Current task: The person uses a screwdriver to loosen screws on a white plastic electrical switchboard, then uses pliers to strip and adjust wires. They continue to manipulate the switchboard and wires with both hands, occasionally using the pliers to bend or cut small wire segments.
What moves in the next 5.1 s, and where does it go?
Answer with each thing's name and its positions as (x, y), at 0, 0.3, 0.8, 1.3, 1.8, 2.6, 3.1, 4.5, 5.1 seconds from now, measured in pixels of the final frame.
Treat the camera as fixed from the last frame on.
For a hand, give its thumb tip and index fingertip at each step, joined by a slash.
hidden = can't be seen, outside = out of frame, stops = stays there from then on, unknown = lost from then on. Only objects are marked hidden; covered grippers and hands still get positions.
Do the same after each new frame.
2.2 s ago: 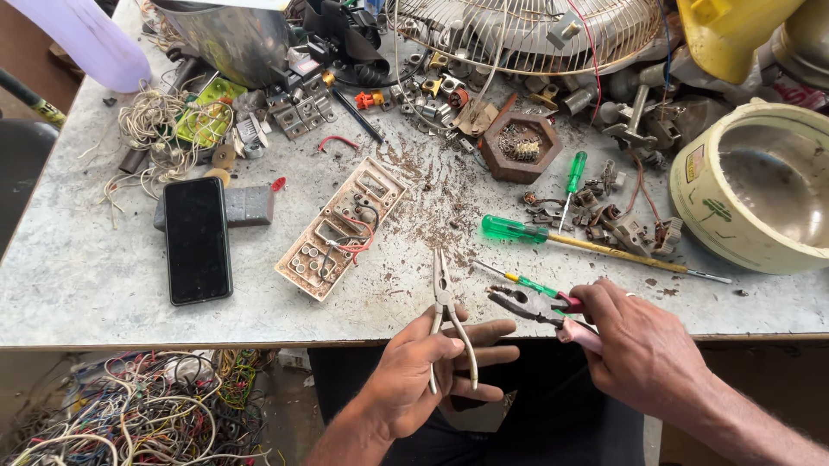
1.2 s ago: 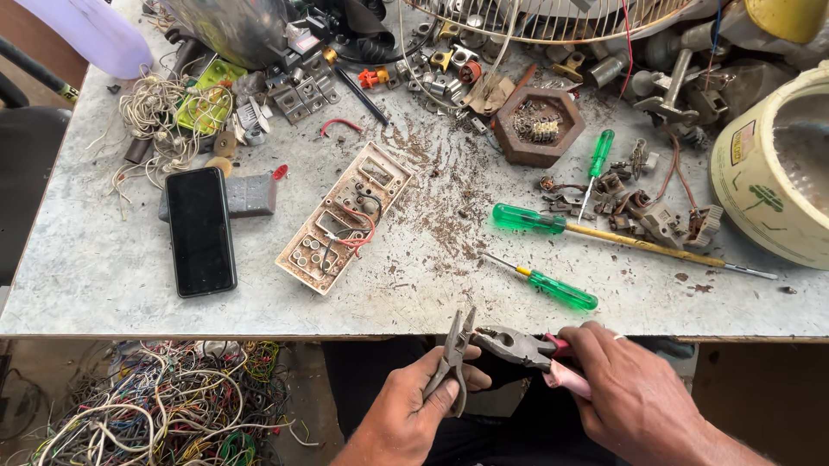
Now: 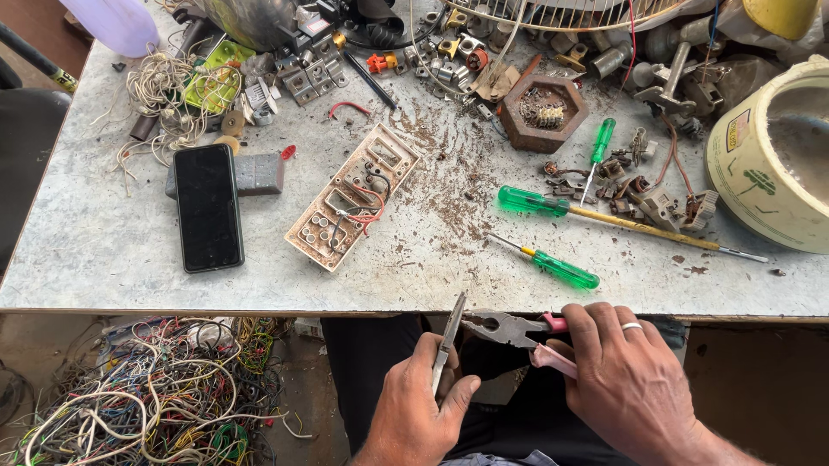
grey needle-nose pliers: (446, 347) (447, 346) (449, 352) (444, 351) (437, 348) (437, 353) (435, 361) (432, 369) (432, 375)
pink-handled combination pliers: (528, 334) (528, 345) (529, 354) (525, 336) (517, 337) (520, 328) (520, 339) (522, 378) (521, 386)
left hand: (479, 378)/(455, 370) (479, 383)/(448, 376) (476, 384)/(448, 380) (457, 372)/(449, 372) (450, 375)/(451, 373) (448, 378)/(451, 370) (473, 398)/(436, 392) (454, 386)/(424, 386) (449, 387)/(422, 389)
right hand: (542, 356)/(568, 305) (547, 379)/(542, 331) (550, 387)/(534, 348) (536, 352)/(558, 306) (542, 343)/(557, 302) (540, 337)/(567, 295) (545, 355)/(545, 302) (549, 423)/(530, 418) (536, 409)/(531, 391)

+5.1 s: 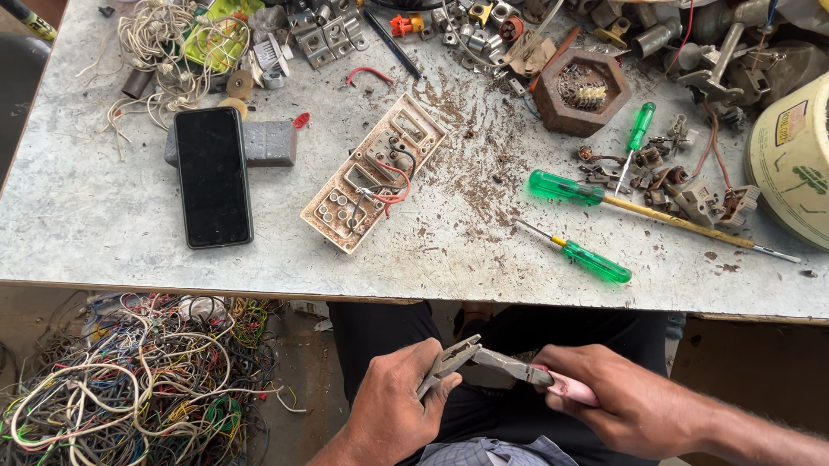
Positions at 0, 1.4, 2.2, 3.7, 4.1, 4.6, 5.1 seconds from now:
grey needle-nose pliers: (446, 364) (450, 375) (445, 362) (446, 346) (455, 353) (459, 342) (467, 373)
pink-handled combination pliers: (535, 375) (555, 394) (545, 355) (543, 347) (558, 374) (570, 330) (579, 399)
left hand: (463, 377)/(435, 377) (453, 372)/(438, 370) (472, 374)/(442, 377) (470, 347)/(440, 358) (468, 350)/(453, 354) (494, 361)/(453, 372) (485, 357)/(462, 366)
right hand: (551, 400)/(545, 381) (591, 441)/(582, 423) (554, 361)/(587, 321) (563, 369)/(563, 317) (593, 422)/(586, 407) (602, 352)/(610, 289) (635, 455)/(601, 440)

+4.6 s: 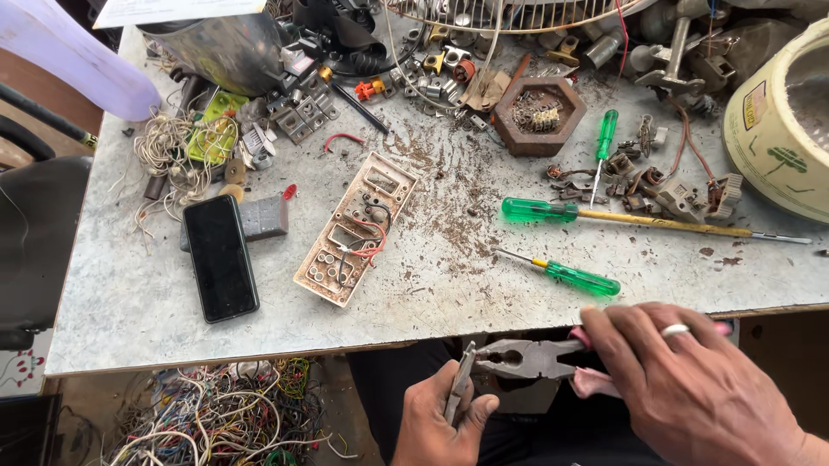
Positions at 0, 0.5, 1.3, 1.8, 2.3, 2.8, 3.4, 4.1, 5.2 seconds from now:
grey needle-nose pliers: (461, 381) (469, 412) (458, 374) (508, 351) (460, 314) (474, 316) (475, 313) (475, 312) (462, 321)
pink-handled combination pliers: (552, 360) (571, 429) (616, 290) (604, 248) (593, 233) (608, 236) stops
small metal switch contact: hidden hidden hidden hidden hidden (495, 284) (498, 283) (500, 279) (477, 280)
left hand: (498, 396)/(460, 411) (486, 393)/(463, 405) (498, 389)/(464, 397) (545, 377)/(507, 379) (486, 337)/(457, 328) (492, 340)/(460, 334) (496, 337)/(467, 329) (494, 336)/(466, 327) (508, 354)/(477, 336)
right hand: (595, 376)/(595, 310) outside (638, 315)/(641, 270) (617, 290)/(622, 224) (598, 282)/(602, 212) (491, 290)/(486, 278) (488, 304)/(486, 294) (494, 292)/(501, 291) (480, 296)/(481, 285)

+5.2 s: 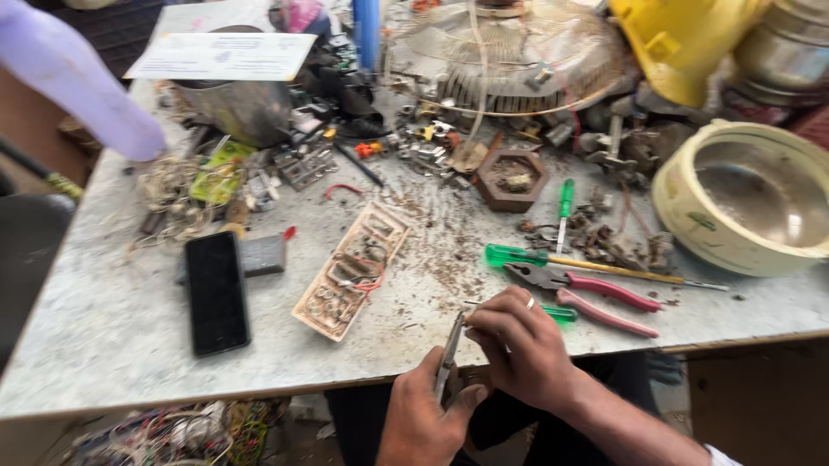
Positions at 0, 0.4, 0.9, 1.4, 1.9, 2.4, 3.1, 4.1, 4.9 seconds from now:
grey needle-nose pliers: (448, 357) (456, 353) (453, 362) (453, 360) (456, 354) (454, 350) (453, 354) (451, 350) (398, 342)
left hand: (491, 386)/(461, 373) (481, 382)/(456, 363) (486, 394)/(459, 379) (488, 385)/(470, 366) (500, 383)/(471, 365) (493, 379)/(472, 361) (487, 385)/(466, 355) (493, 379)/(471, 356) (420, 379)/(414, 369)
right hand: (469, 329)/(471, 318) (472, 327)/(476, 331) (476, 335)/(475, 314) (478, 329)/(478, 326) (481, 328)/(477, 316) (471, 321)/(476, 322) (476, 326)/(478, 316) (472, 323)/(466, 323) (483, 360)/(479, 340)

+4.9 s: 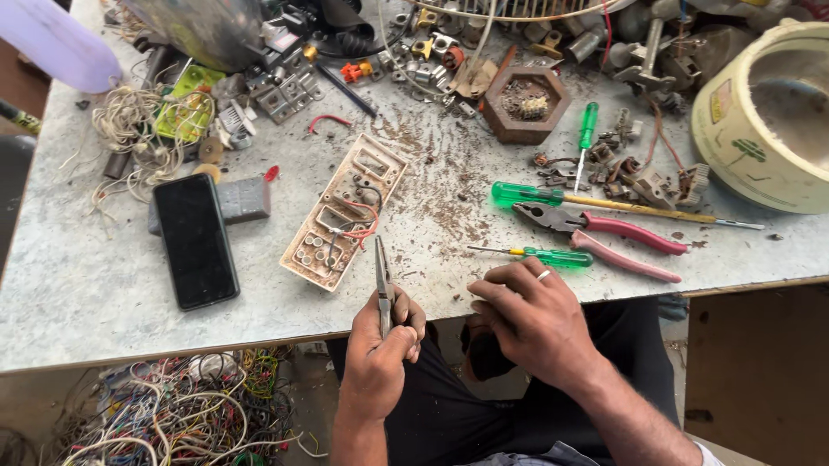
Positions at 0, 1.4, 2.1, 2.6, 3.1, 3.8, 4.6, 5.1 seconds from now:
grey needle-nose pliers: (383, 293) (454, 311) (464, 309) (468, 315) (440, 306) (400, 306) (333, 275) (347, 269)
small metal switch contact: hidden (458, 248) (466, 255) (547, 213) (789, 203) (767, 220) stops
left hand: (410, 331)/(402, 321) (448, 364)/(471, 344) (460, 354)/(499, 323) (465, 355)/(496, 322) (454, 347)/(482, 317) (417, 321)/(437, 304) (348, 295)/(347, 287) (355, 283)/(359, 283)
right hand: (478, 308)/(474, 288) (479, 251)/(462, 243) (476, 259)/(466, 241) (568, 208)/(540, 190) (827, 211)/(798, 197) outside (518, 248)/(492, 234) (450, 257)/(423, 262)

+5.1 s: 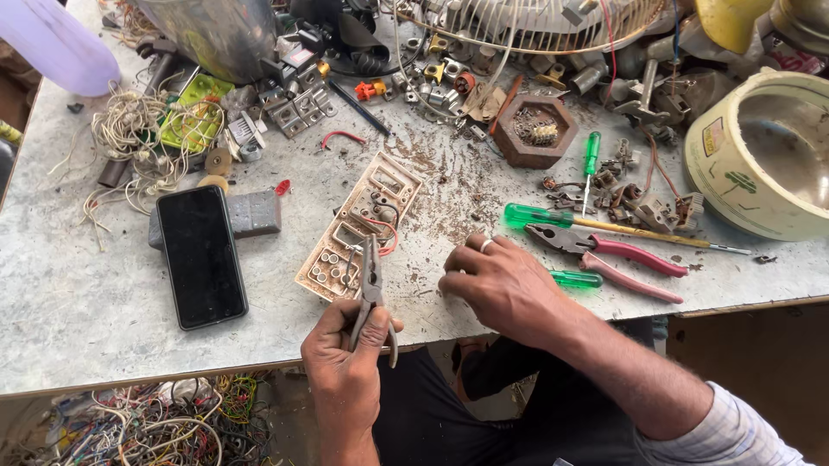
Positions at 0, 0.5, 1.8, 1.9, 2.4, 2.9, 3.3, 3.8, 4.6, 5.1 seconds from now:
grey needle-nose pliers: (372, 294) (381, 298) (477, 320) (476, 320) (469, 317) (468, 316) (464, 320) (465, 322) (456, 327) (430, 320)
left hand: (380, 309)/(382, 309) (393, 314)/(390, 321) (477, 338)/(488, 341) (478, 337)/(486, 345) (479, 331)/(484, 338) (472, 332)/(475, 353) (469, 333)/(475, 352) (475, 338)/(461, 348) (505, 362)/(466, 371) (486, 344)/(445, 357)
right hand: (474, 284)/(446, 288) (480, 165)/(474, 168) (502, 281)/(504, 268) (500, 281)/(501, 266) (495, 273)/(500, 266) (492, 276)/(499, 265) (488, 279)/(495, 268) (490, 282)/(496, 275) (540, 271)/(547, 259) (607, 282)/(610, 243)

